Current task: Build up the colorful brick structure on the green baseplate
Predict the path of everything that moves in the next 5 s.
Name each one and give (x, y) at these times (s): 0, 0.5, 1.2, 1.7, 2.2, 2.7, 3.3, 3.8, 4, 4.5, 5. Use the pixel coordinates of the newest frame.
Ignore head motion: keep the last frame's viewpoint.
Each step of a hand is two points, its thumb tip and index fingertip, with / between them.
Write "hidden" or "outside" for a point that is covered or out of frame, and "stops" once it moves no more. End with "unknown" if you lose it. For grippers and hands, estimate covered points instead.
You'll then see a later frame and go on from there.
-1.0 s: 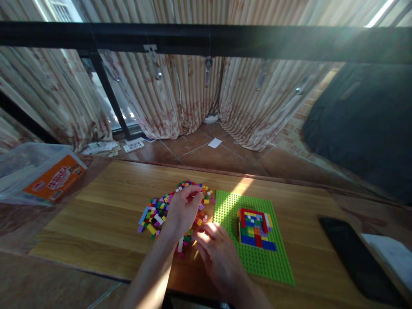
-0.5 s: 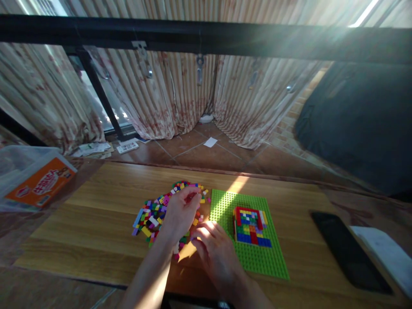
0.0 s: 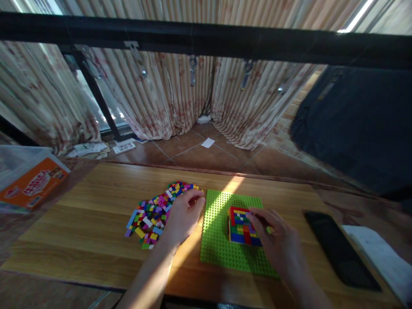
small lilac brick: hidden hidden hidden hidden hidden hidden hidden hidden hidden (186, 234) (247, 223)
left hand: (204, 199)/(206, 197) (211, 202)/(212, 199) (210, 203)/(212, 200) (210, 203)/(212, 200) (211, 203)/(213, 199) (206, 200)/(208, 198) (186, 192)/(188, 190) (182, 193)/(185, 191) (182, 194)/(186, 191) (187, 194)/(191, 191) (197, 196)/(200, 195)
right hand: (251, 217)/(247, 214) (251, 222)/(249, 222) (248, 221)/(247, 221) (258, 217)/(255, 215) (254, 219)/(253, 216) (254, 219)/(252, 216) (197, 241)/(189, 239) (184, 234)/(181, 237) (185, 234)/(181, 236) (195, 231)/(190, 232) (249, 223)/(248, 223)

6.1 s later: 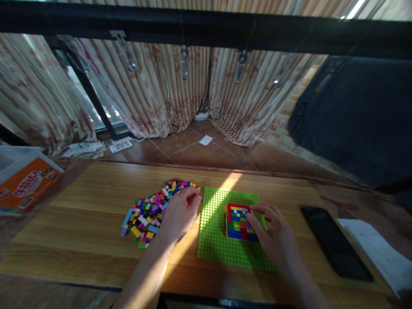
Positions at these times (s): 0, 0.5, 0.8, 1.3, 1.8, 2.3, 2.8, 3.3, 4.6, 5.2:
small pink brick: hidden hidden hidden hidden hidden hidden (189, 206) (209, 202) (254, 219) (255, 221)
left hand: (200, 197)/(202, 195) (200, 197)/(203, 196) (200, 198)/(203, 196) (192, 195)/(194, 192) (178, 190)/(180, 187) (174, 193)/(178, 189) (184, 197)/(188, 193) (210, 206)/(213, 203) (194, 208)/(197, 212) (196, 209)/(197, 213)
right hand: (250, 214)/(249, 211) (245, 214)/(246, 206) (244, 215)/(245, 206) (263, 203)/(262, 198) (199, 230)/(190, 223) (186, 221)/(179, 216) (191, 208)/(187, 208) (215, 206)/(208, 203) (259, 221)/(253, 224) (258, 222)/(256, 227)

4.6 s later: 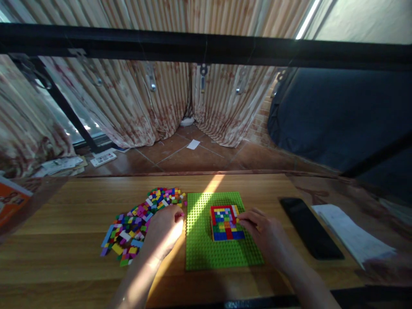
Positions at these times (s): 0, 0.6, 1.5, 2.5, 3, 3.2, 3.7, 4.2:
left hand: (179, 216)/(183, 219) (181, 216)/(183, 220) (183, 212)/(185, 215) (167, 194)/(169, 187) (184, 200)/(187, 201) (180, 208)/(182, 215) (168, 222)/(179, 221) (174, 224)/(181, 222)
right hand: (241, 219)/(237, 223) (241, 221)/(240, 226) (240, 218)/(236, 222) (240, 213)/(236, 214) (236, 214)/(233, 214) (236, 214)/(232, 215) (234, 214)/(230, 214) (232, 214)/(227, 212)

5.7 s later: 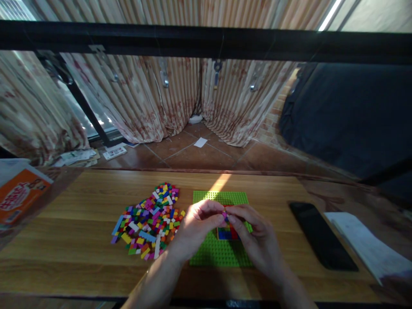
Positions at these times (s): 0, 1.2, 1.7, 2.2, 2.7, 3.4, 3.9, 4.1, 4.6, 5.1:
small magenta brick: (224, 215) (242, 222) (242, 221) (242, 221) hidden hidden hidden hidden hidden hidden
small magenta brick: hidden hidden hidden hidden (224, 218) (245, 221) stops
left hand: (227, 218)/(226, 212) (217, 212)/(214, 204) (218, 214)/(216, 207) (221, 216)/(219, 209) (226, 220)/(224, 209) (213, 214)/(214, 206) (220, 223)/(222, 213) (220, 227)/(221, 211) stops
right hand: (232, 219)/(224, 212) (245, 223)/(244, 227) (242, 223)/(247, 223) (244, 220)/(249, 220) (229, 220)/(221, 215) (248, 223)/(244, 225) (245, 222)/(243, 226) (244, 221)/(244, 223) (245, 219)/(245, 219) (242, 219)/(244, 219)

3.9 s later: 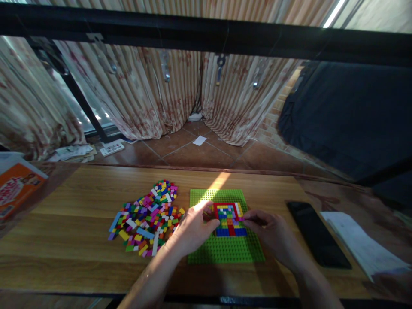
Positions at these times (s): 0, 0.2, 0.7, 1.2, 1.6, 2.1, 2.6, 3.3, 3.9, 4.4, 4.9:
small yellow brick: hidden hidden hidden hidden hidden hidden hidden hidden (200, 213) (214, 216) (247, 202)
left hand: (218, 221)/(221, 211) (219, 225)/(220, 209) (218, 227)/(218, 209) (217, 227)/(219, 208) (218, 224)/(221, 208) (180, 207)/(185, 201) (179, 221)/(184, 222) (180, 219)/(181, 218) (193, 213)/(194, 216) (207, 220)/(210, 222) (202, 215)/(203, 216)
right hand: (243, 220)/(241, 224) (242, 219)/(242, 222) (244, 218)/(243, 217) (241, 217)/(242, 218) (246, 210)/(244, 216) (246, 203)/(243, 207) (243, 204)/(242, 207) (244, 205)/(241, 207) (223, 217)/(220, 210) (218, 220)/(210, 213) (253, 204)/(247, 199)

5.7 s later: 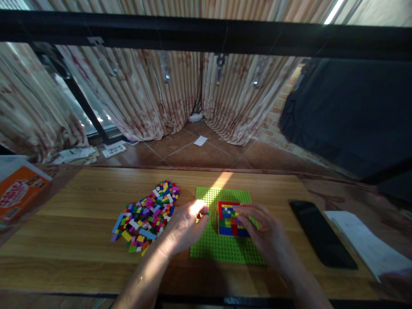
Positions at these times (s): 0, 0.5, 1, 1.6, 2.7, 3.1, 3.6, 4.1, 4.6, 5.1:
left hand: (204, 216)/(206, 217) (204, 216)/(205, 217) (205, 217)/(206, 219) (213, 217)/(215, 217) (232, 222)/(234, 222) (233, 219)/(235, 221) (232, 220)/(234, 221) (235, 218)/(235, 220) (235, 220)/(233, 221) (228, 215)/(232, 218)
right hand: (241, 217)/(234, 214) (239, 219)/(237, 220) (238, 219)/(237, 223) (245, 208)/(242, 210) (238, 214)/(241, 210) (238, 215)/(241, 210) (238, 215)/(241, 211) (238, 215)/(241, 210) (242, 211)/(240, 210) (242, 214)/(241, 210)

